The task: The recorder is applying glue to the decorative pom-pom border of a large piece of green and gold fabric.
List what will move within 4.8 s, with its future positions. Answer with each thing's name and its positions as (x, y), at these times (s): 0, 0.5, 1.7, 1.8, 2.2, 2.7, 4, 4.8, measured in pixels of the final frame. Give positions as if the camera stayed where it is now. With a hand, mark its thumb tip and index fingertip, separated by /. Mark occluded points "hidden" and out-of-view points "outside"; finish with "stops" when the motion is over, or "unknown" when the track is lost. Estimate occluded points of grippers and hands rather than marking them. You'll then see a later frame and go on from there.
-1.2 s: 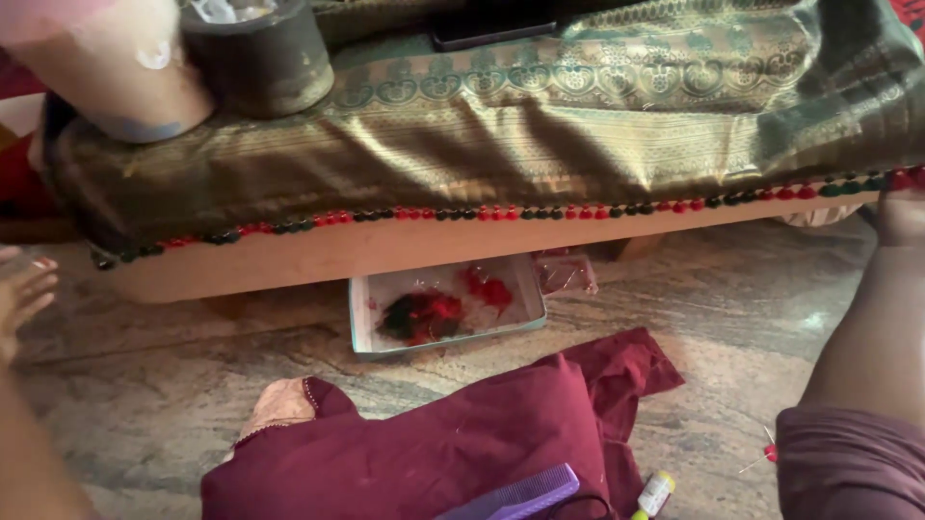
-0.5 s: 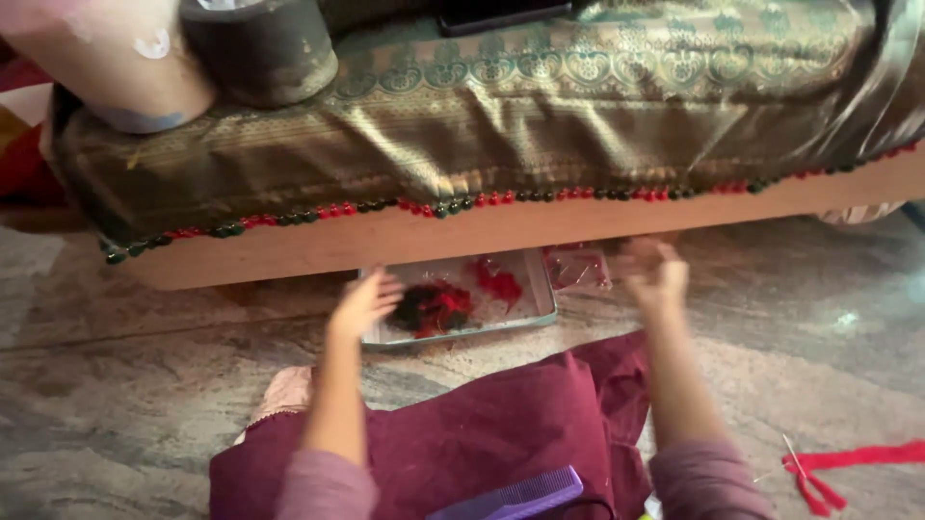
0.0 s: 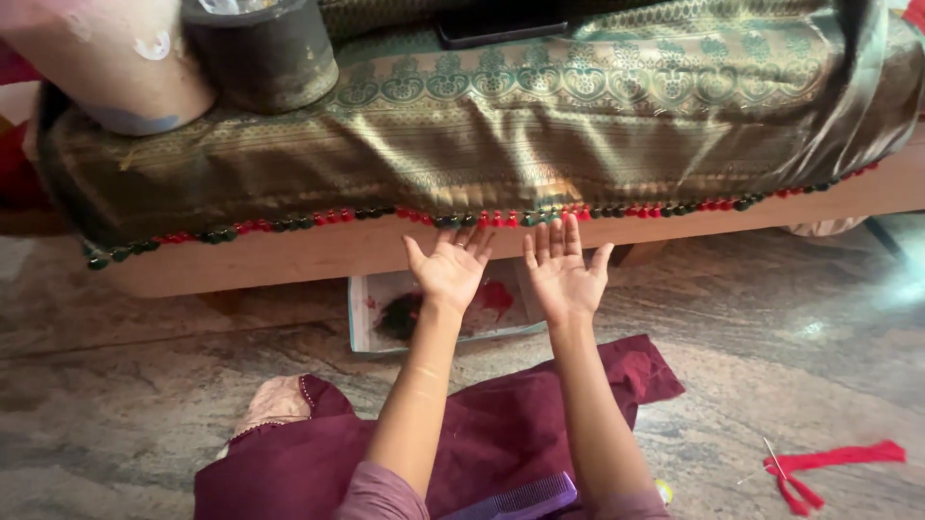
left hand: (404, 233)/(461, 213) (407, 235)/(466, 215) (357, 193)/(378, 178) (349, 192)/(372, 175) (285, 194)/(308, 170) (129, 234)/(147, 193) (384, 232)/(438, 208) (376, 240)/(449, 198)
right hand: (610, 241)/(567, 219) (549, 207)/(529, 195) (654, 218)/(624, 182) (671, 220)/(644, 182) (740, 224)/(716, 185) (868, 229)/(841, 179) (584, 224)/(537, 212) (610, 228)/(546, 204)

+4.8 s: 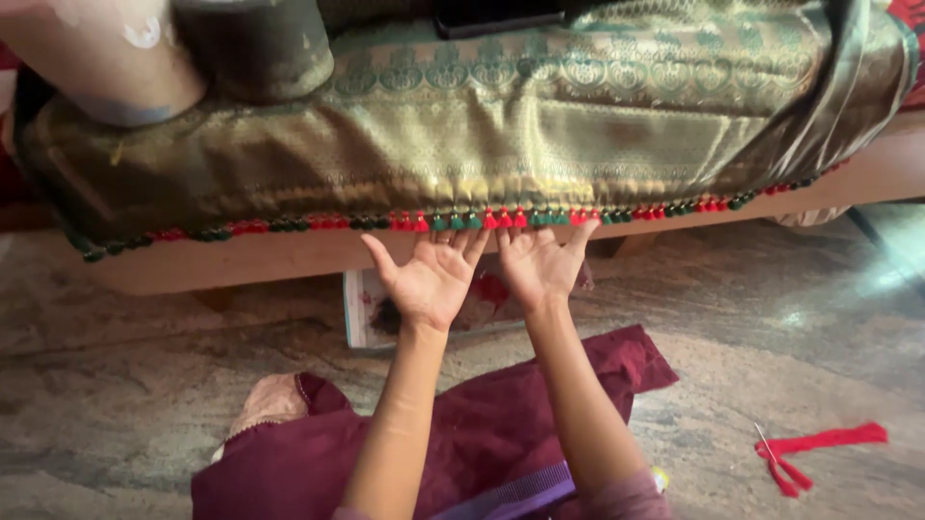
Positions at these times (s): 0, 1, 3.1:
green and gold fabric with tassel border: (484, 113) (479, 114) (509, 107)
left hand: (359, 238)/(434, 194) (254, 259)/(315, 222) (25, 134)/(46, 157)
right hand: (599, 221)/(533, 197) (643, 214)/(581, 187) outside/(893, 198)

